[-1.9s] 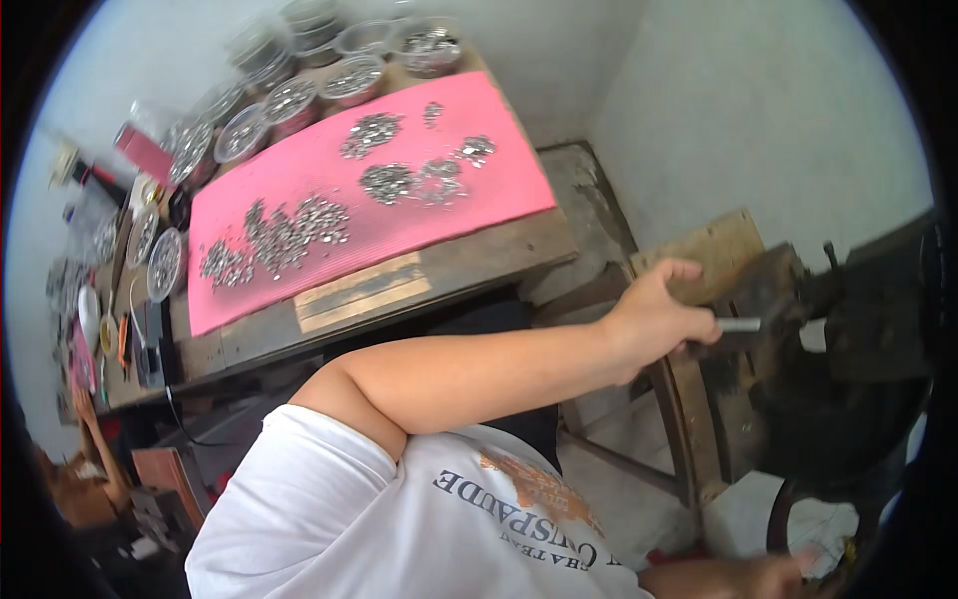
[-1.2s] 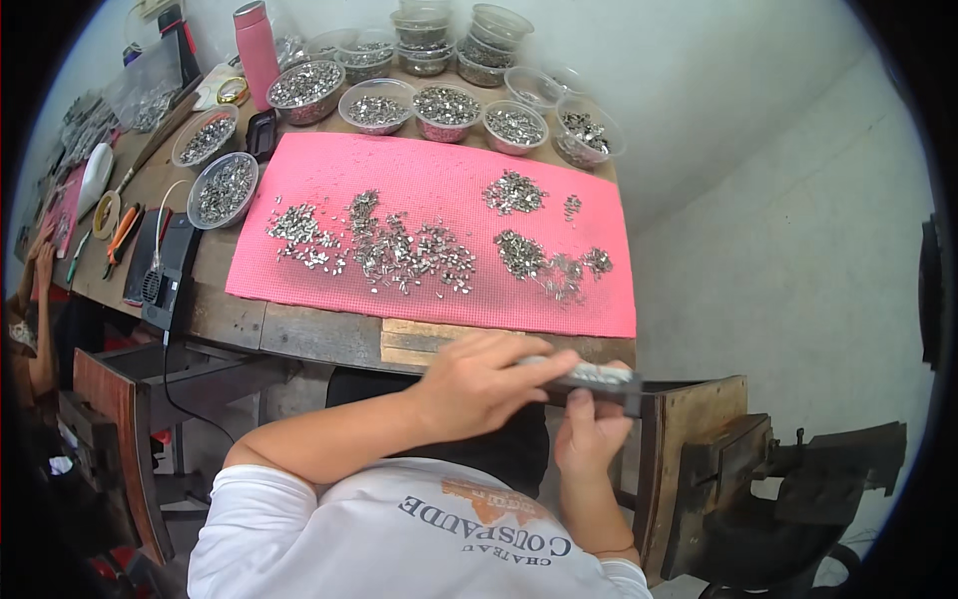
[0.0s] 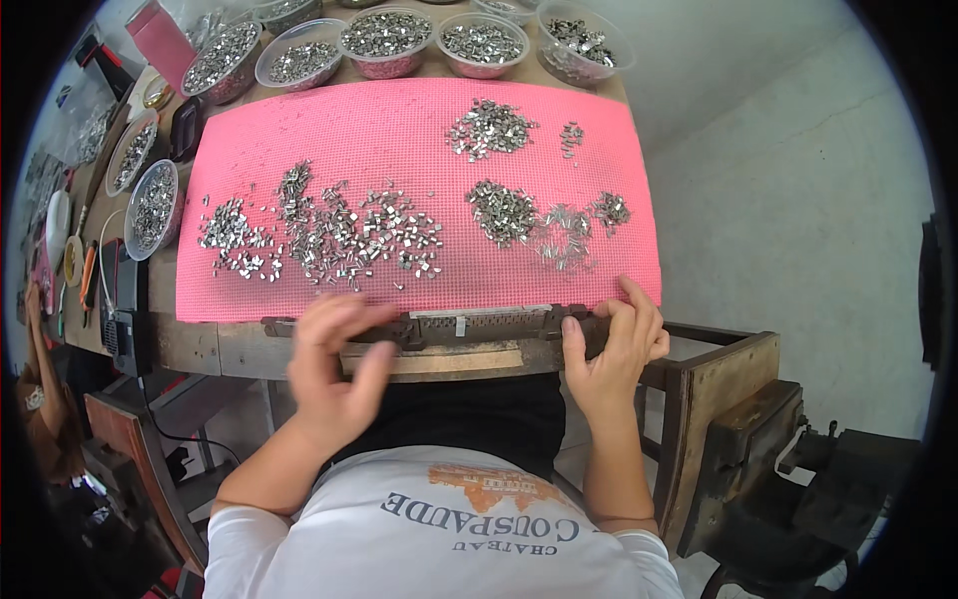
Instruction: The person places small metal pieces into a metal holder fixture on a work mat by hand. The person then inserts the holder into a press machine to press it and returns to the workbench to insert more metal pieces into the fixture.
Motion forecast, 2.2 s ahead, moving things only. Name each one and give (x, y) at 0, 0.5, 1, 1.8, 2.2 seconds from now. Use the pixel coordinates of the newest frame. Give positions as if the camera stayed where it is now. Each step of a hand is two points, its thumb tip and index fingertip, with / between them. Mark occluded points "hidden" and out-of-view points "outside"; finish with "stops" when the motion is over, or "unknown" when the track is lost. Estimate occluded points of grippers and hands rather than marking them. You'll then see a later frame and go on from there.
silver metal link strip: (482, 311) (491, 320) (493, 325) (508, 328) (508, 328)
left hand: (383, 349)/(355, 305) (453, 330)/(497, 291) (456, 314)/(476, 271) (454, 337)/(463, 290) (450, 325)/(460, 281)
right hand: (575, 322)/(594, 313) (526, 334)/(527, 308) (521, 326)/(529, 308) (595, 257)/(585, 219) outside

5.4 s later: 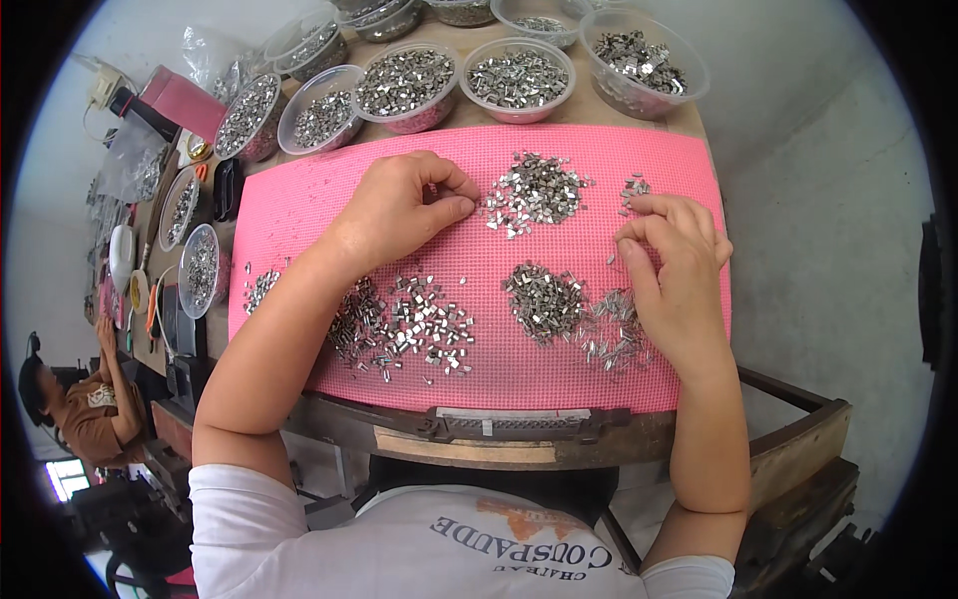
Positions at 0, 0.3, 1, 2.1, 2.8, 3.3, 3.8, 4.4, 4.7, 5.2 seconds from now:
left hand: (465, 207)/(467, 194) (476, 217)/(474, 205) (477, 237)/(487, 242) (511, 430)/(514, 421) (542, 427)/(551, 414) (559, 424)/(569, 411) (558, 421)/(569, 406) (548, 425)/(557, 416) (556, 427)/(563, 415) (552, 446)/(561, 429)
right hand: (625, 247)/(627, 246) (629, 246)/(633, 244) (617, 257)/(622, 252) (579, 425)/(585, 421) (572, 419)/(577, 413) (596, 488)/(619, 477) outside outside outside/(654, 568) (647, 593)/(649, 531)

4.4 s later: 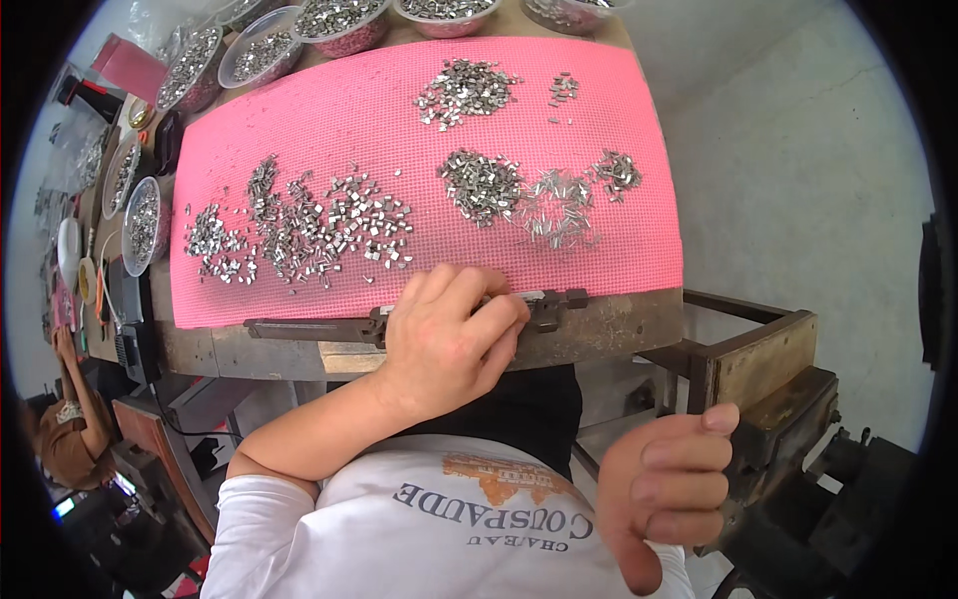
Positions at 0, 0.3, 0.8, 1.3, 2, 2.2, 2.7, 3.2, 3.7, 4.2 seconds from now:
left hand: (508, 324)/(516, 308) (517, 326)/(523, 307) (516, 343)/(522, 316) outside (237, 301)/(227, 290) (257, 289)/(252, 278) (267, 283)/(264, 274) (272, 280)/(265, 271) (257, 286)/(254, 279) (361, 331)/(360, 320)
right hand: (643, 583)/(648, 520) (656, 534)/(659, 460) (660, 491)/(643, 418) (577, 463)/(557, 399) (312, 304)/(298, 295) (294, 281)/(281, 273) (294, 275)/(286, 270) (294, 279)/(285, 274) (366, 270)/(345, 262) (511, 323)/(508, 316)

